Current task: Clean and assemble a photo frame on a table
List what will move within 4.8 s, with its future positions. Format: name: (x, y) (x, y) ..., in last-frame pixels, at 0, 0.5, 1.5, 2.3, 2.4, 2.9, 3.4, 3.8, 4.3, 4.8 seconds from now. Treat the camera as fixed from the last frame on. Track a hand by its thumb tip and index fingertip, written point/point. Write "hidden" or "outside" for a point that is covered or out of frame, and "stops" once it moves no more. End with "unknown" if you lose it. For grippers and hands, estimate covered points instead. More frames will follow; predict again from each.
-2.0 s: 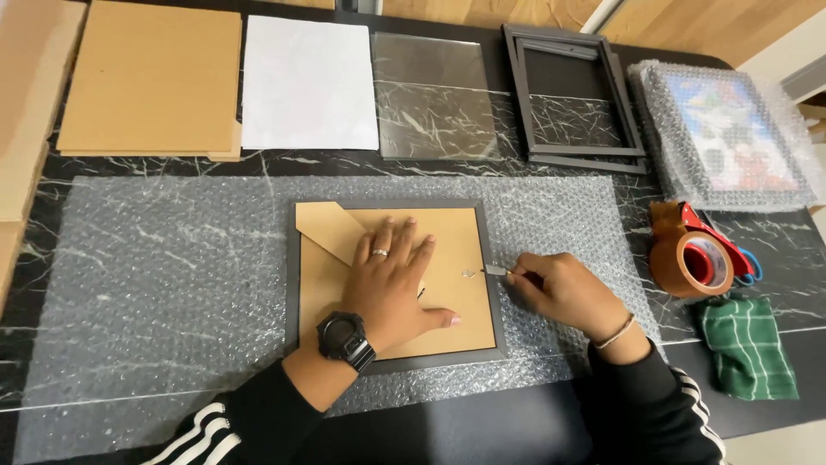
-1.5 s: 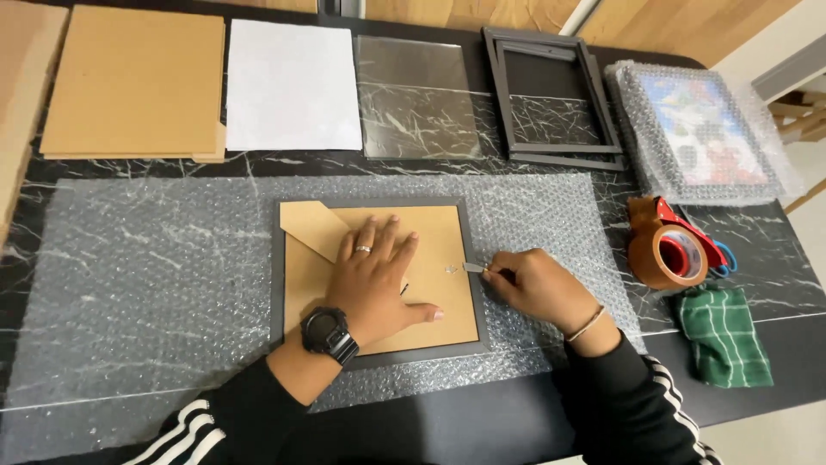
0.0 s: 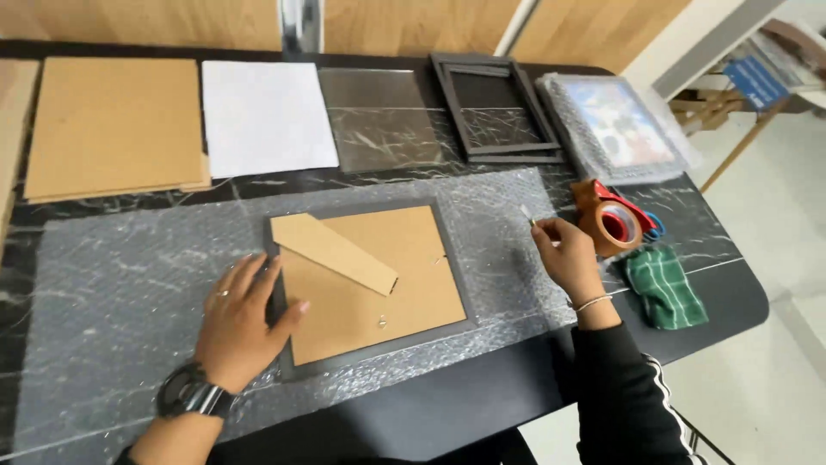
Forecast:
black photo frame with husky picture: (368, 284) (353, 279) (334, 279) (367, 285) (367, 285) (365, 283) (363, 278) (366, 282) stops
small yellow-handled blade tool: (536, 226) (571, 229) (581, 231) (580, 245) stops
left hand: (304, 307)/(278, 260) (289, 306)/(264, 260) (261, 308)/(238, 268) unknown
right hand: (531, 229)/(534, 226) (572, 229)/(573, 241) (585, 236)/(582, 242) (546, 271)/(554, 263) (523, 277)/(529, 267) (436, 283)/(458, 292) (439, 282)/(458, 261) (445, 264)/(441, 275) (446, 263)/(444, 273) (448, 262)/(443, 281)

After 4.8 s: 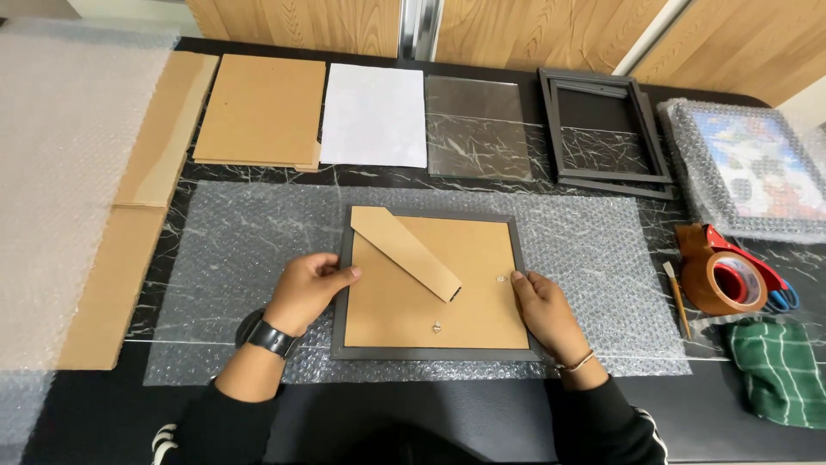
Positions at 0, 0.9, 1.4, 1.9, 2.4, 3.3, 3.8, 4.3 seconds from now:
black photo frame with husky picture: (436, 282) (435, 290) (435, 295) (437, 293) (436, 291) (437, 280) (440, 258) (420, 167)
left hand: (362, 271)/(348, 265) (354, 274)/(346, 270) (357, 280)/(347, 274) (353, 278)/(347, 275) (322, 331)/(359, 293) (346, 295)/(370, 282) (331, 264)/(339, 242) (334, 206)/(348, 195)
right hand: (519, 278)/(510, 296) (512, 278)/(526, 295) (428, 225)/(426, 216) (425, 229)/(433, 228) (430, 225)/(429, 223) (438, 219)/(435, 212) (463, 219)/(447, 217) (570, 191)/(508, 216)

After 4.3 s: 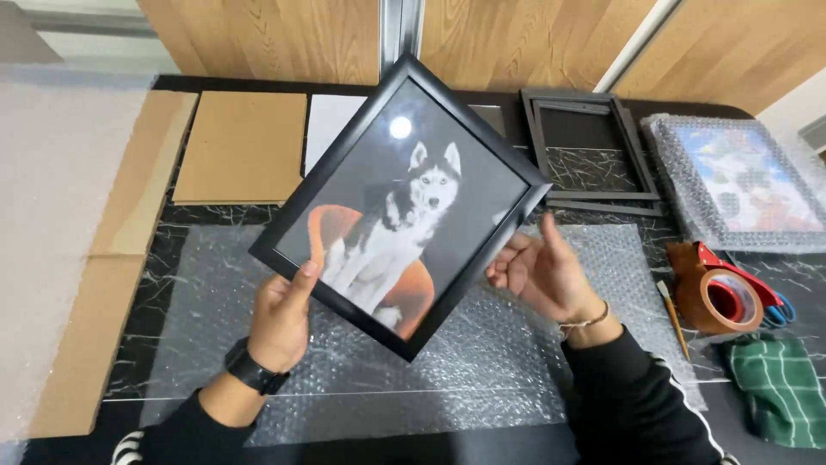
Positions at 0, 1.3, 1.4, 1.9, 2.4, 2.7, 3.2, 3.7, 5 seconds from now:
black photo frame with husky picture: (403, 207) (434, 215) (442, 237) (492, 260) (480, 277) (464, 284) (448, 302) (448, 315) (442, 312)
clear rectangular bubble wrap sheet: (416, 327) (416, 327) (416, 327) (434, 344) (418, 319) stops
left hand: (314, 256)/(329, 241) (383, 304)/(398, 288) (405, 326)/(415, 303) (324, 334)/(287, 281) (318, 299)/(293, 261) (371, 294)/(372, 283) (376, 318)/(367, 300) (377, 329)/(372, 312) (375, 326)/(364, 311)
right hand: (555, 224)/(495, 251) (511, 270)/(507, 270) (523, 278)/(515, 280) (556, 305)/(564, 315) (543, 319)/(548, 323) (524, 322)/(529, 327) (512, 332)/(506, 331) (509, 338)/(500, 335) (501, 334)/(515, 309)

